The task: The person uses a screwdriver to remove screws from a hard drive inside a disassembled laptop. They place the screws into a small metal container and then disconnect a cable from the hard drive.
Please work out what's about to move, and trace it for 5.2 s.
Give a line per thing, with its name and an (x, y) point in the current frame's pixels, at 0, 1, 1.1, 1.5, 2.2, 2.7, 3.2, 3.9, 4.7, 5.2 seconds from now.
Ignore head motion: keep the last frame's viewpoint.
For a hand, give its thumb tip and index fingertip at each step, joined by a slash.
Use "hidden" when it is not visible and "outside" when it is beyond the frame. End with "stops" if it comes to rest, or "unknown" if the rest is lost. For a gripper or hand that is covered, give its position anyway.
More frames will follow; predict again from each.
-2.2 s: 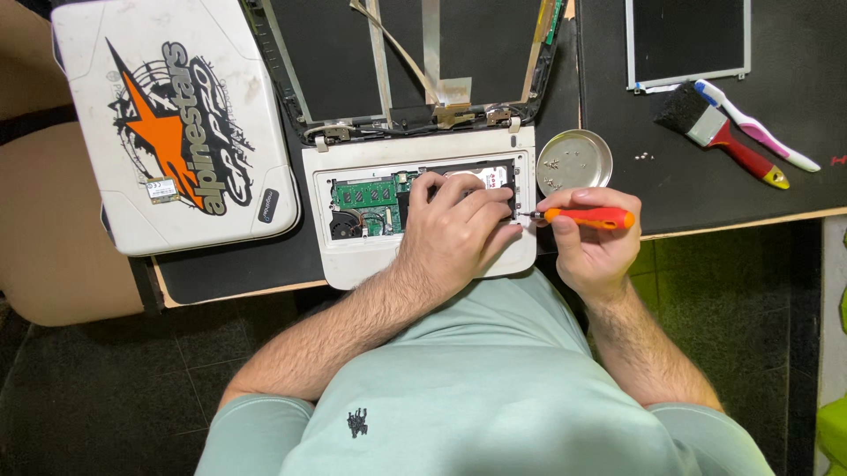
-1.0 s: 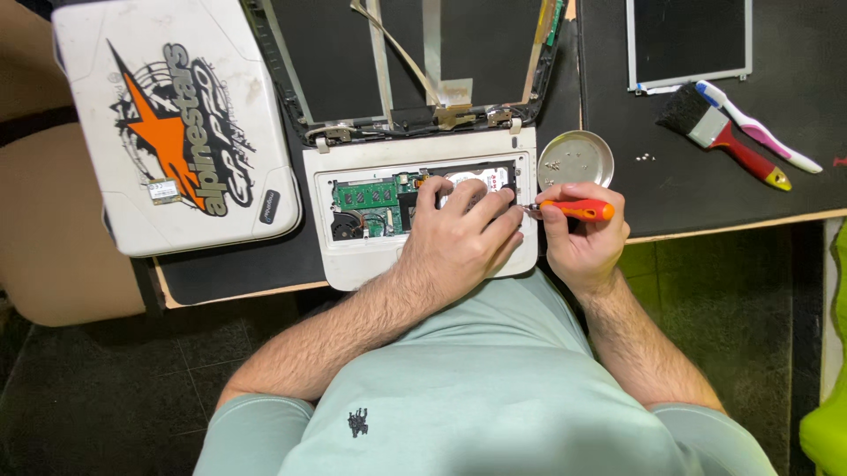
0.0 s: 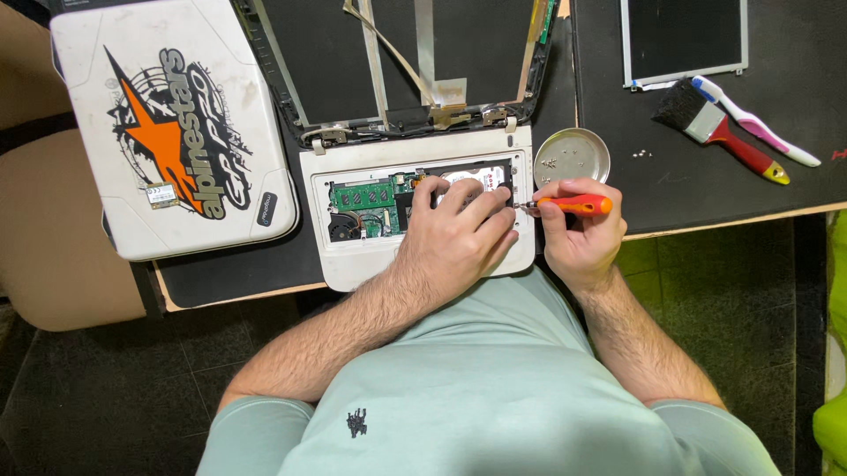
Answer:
orange and red screwdriver: (565, 205) (557, 201) (547, 201) (538, 204) hidden hidden hidden hidden hidden hidden
right hand: (542, 199)/(566, 186) (535, 202)/(563, 169) (534, 201)/(543, 190) (540, 209)/(578, 211) (572, 208)/(559, 217) (560, 205)/(561, 215) (552, 200)/(559, 205) (558, 201)/(561, 204) (546, 205)/(545, 205) (555, 204)/(548, 202)

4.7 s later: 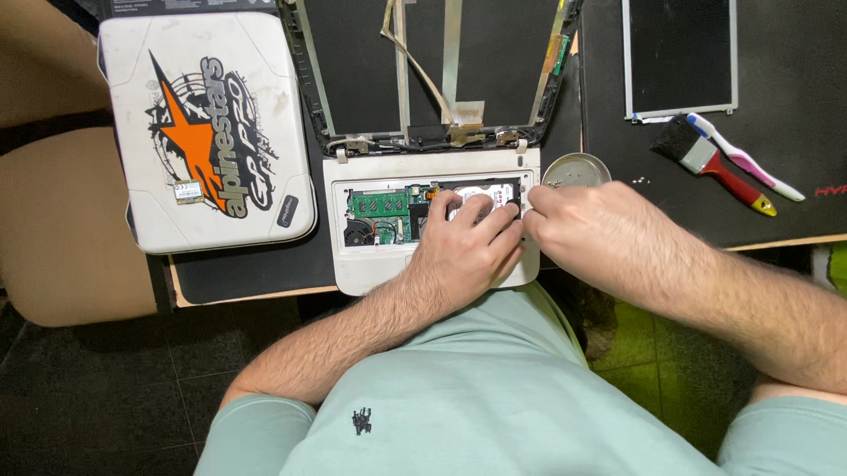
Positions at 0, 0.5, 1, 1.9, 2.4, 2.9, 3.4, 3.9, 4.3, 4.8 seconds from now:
right hand: (551, 223)/(550, 222) (560, 221)/(554, 219) (588, 220)/(564, 226) (584, 214)/(566, 225) (575, 217)/(567, 225) (561, 217)/(559, 229) (578, 221)/(567, 225) (572, 221)/(566, 230) (573, 222)/(558, 225) (567, 214)/(564, 223)

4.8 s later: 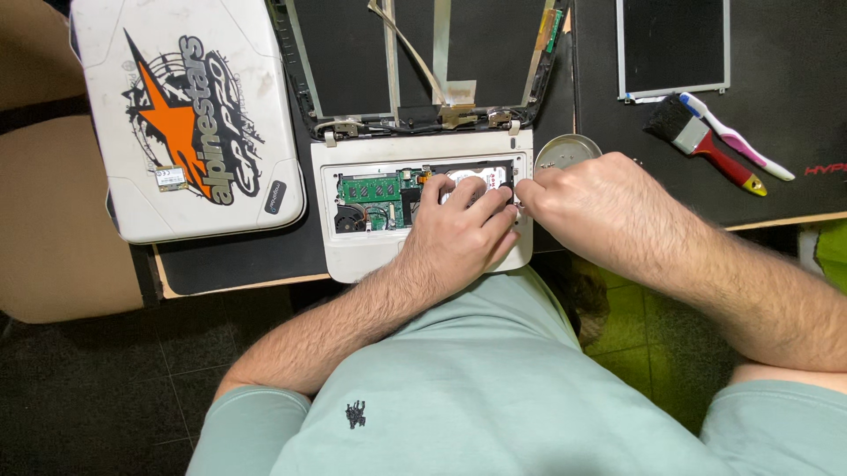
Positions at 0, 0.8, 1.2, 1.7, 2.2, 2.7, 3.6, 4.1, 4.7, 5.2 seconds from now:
orange and red screwdriver: hidden (556, 220) (505, 253) (498, 240) (499, 239) (504, 240) (623, 201) (653, 177) (614, 166) (604, 173)
small wireless card with white label: (171, 178) (171, 178) (171, 178) (171, 178) (171, 178) (171, 178) (155, 186) (361, 241) (384, 237) (400, 245)
left hand: (515, 220)/(504, 216) (515, 343)/(484, 339) (458, 415)/(506, 409) (414, 416)/(469, 415) (377, 457)/(443, 459) (288, 229)/(274, 248) (168, 184)/(140, 165) (359, 246)/(354, 233) (377, 240)/(370, 232) (396, 251)/(394, 241)
right hand: (559, 196)/(556, 206) (551, 229)/(553, 214) (499, 253)/(509, 245) (497, 241)/(506, 236) (506, 241)/(510, 233) (504, 246)/(523, 247) (624, 206)/(638, 194) (649, 182)/(664, 174) (613, 171)/(621, 175) (607, 215)/(617, 207)

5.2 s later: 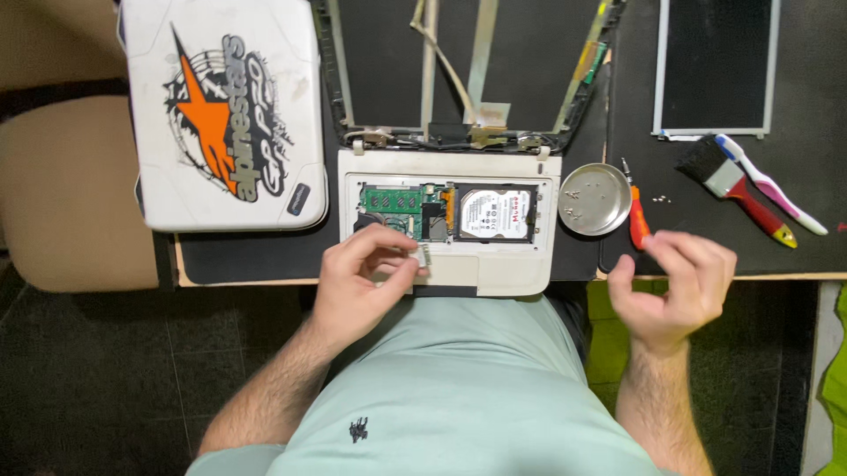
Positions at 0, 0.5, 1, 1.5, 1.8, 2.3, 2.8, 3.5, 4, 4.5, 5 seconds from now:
small wireless card with white label: (420, 257) (445, 280) (445, 250) (450, 228) (451, 230) (453, 228) (430, 225) stops
left hand: (415, 262)/(414, 252) (441, 288)/(436, 257) (410, 257)/(394, 251) (430, 208)/(427, 215) (423, 204)/(425, 210) (427, 209)/(426, 208) (427, 200)/(419, 203) stops
right hand: (633, 248)/(645, 241) (458, 284)/(453, 287) (458, 261)/(477, 266) (461, 235)/(489, 242) (462, 238)/(487, 243) (464, 235)/(489, 240) (448, 226)/(456, 231) (449, 235)/(465, 224) (450, 234)/(468, 226) (452, 235)/(465, 222) (450, 236)/(458, 220)

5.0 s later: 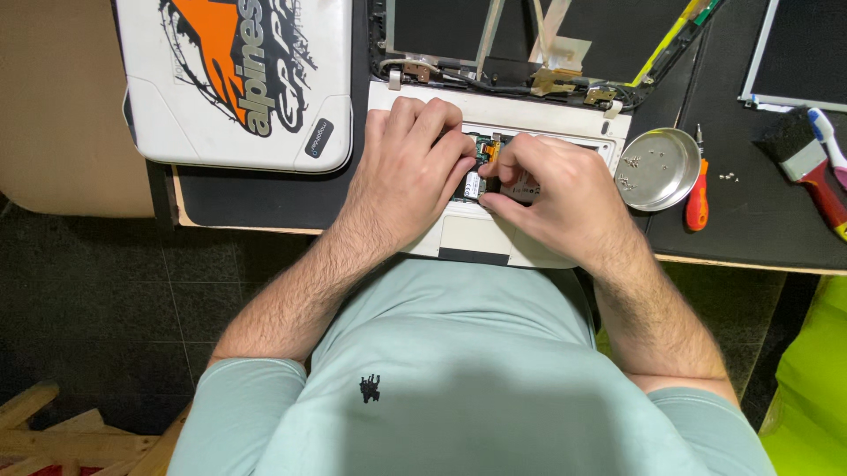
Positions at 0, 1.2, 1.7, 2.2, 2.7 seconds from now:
left hand: (471, 152)/(462, 156) (475, 228)/(473, 197) (474, 228)/(478, 193) (474, 228)/(474, 197) (479, 228)/(480, 194)
right hand: (490, 196)/(505, 180) (479, 230)/(486, 189) (482, 232)/(488, 190) (500, 217)/(513, 196) (512, 255)/(516, 256)

